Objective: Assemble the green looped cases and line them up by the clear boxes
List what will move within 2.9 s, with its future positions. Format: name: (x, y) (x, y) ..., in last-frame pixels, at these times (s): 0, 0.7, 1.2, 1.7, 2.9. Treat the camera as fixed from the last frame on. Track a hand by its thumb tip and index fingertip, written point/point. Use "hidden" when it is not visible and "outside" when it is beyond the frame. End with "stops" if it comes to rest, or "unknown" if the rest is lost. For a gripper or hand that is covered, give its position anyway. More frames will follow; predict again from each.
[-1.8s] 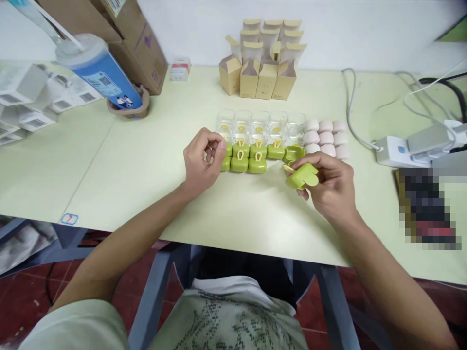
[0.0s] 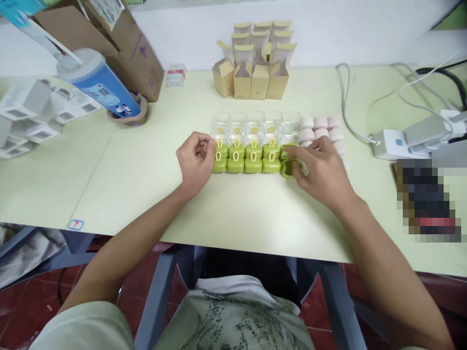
green case shell: (288, 168) (278, 210) (263, 214) (260, 204) (257, 212)
green case shell: (288, 153) (288, 187) stops
small yellow loop: (330, 180) (332, 180) (331, 188) (291, 213) hidden
left hand: (216, 140)/(212, 148) (273, 231)/(273, 213) (266, 227)/(260, 215) (265, 217)/(270, 196) (261, 228)/(274, 186)
right hand: (297, 162)/(282, 152) (341, 188)/(329, 175) (333, 192)/(330, 187) (284, 215)/(281, 212) (265, 208)/(263, 216)

